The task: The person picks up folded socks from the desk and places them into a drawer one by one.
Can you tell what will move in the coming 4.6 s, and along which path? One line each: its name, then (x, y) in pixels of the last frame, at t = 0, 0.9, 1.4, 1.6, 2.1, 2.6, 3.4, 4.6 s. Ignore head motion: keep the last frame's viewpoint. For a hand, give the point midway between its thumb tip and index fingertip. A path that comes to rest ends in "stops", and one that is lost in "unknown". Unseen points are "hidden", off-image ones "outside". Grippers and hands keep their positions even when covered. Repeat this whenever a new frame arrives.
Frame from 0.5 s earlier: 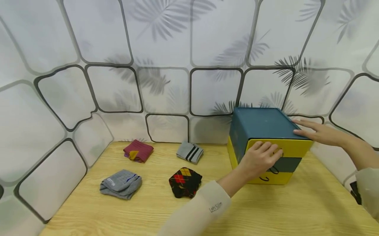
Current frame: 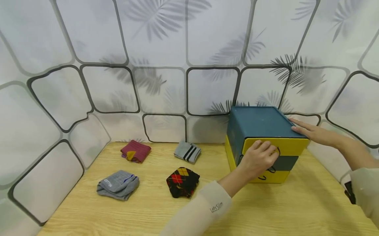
yellow drawer with black loop handle: (277, 146) (284, 157) (287, 161) (288, 163) (289, 167) (292, 170) stops
left hand: (275, 151) (288, 166) (292, 179) (295, 184) (300, 195) (305, 200) (217, 149) (180, 170)

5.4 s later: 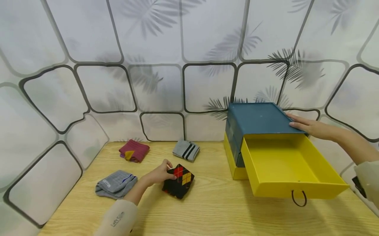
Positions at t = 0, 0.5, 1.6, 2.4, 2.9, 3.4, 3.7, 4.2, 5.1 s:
black argyle folded socks: (179, 181) (179, 178) (189, 160) (217, 139) (247, 139) (273, 153) (274, 158) (292, 164) (296, 166)
left hand: (174, 172) (173, 172) (184, 151) (208, 129) (237, 128) (266, 141) (272, 149) (284, 152) (283, 150)

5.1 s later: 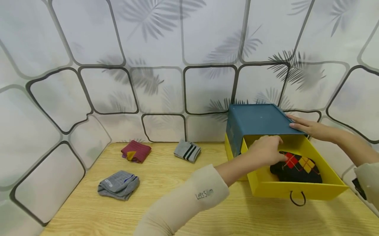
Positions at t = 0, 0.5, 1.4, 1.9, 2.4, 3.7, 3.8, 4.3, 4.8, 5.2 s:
light gray folded socks with black stripes: (187, 151) (187, 151) (190, 152) (191, 152) (194, 159) (194, 156) (194, 156) (194, 158) (192, 151) (198, 144)
left hand: (284, 152) (209, 129) (183, 147) (190, 155) (186, 155) unknown

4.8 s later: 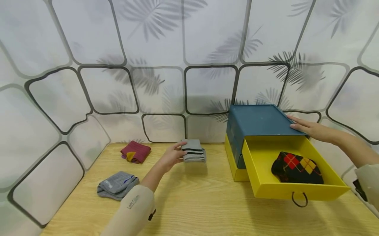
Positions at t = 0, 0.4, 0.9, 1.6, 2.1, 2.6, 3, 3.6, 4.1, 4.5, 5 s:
light gray folded socks with black stripes: (194, 151) (201, 144) (220, 141) (239, 142) (269, 158) (280, 161) (276, 163) (266, 161) stops
left hand: (187, 147) (193, 141) (212, 136) (233, 135) (262, 147) (274, 153) (269, 164) (258, 158) (299, 184) (306, 210) (301, 204)

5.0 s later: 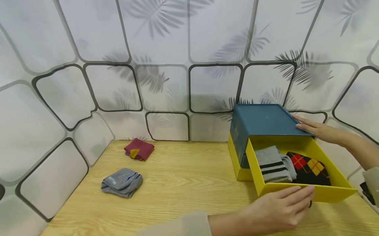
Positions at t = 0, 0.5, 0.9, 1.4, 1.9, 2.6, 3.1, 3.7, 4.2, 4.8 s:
yellow drawer with black loop handle: (297, 185) (297, 184) (294, 172) (288, 159) (285, 153) (279, 144) stops
dark teal drawer with black loop handle: hidden hidden hidden hidden (285, 162) (285, 162) (285, 162) (279, 160) (278, 168) (282, 180)
left hand: (306, 206) (305, 209) (300, 195) (292, 173) (285, 161) (276, 151) (277, 168) (274, 168) (283, 182) (296, 208)

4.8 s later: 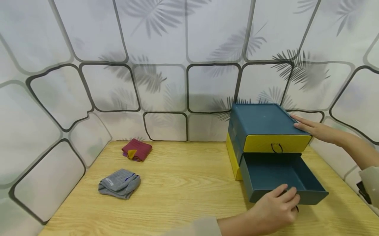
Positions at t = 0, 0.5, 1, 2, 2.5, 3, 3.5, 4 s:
gray folded socks with blue trim: (120, 184) (120, 184) (120, 184) (125, 184) (128, 184) (130, 183) (132, 186) (141, 182)
left hand: (295, 207) (300, 218) (265, 187) (113, 182) unknown

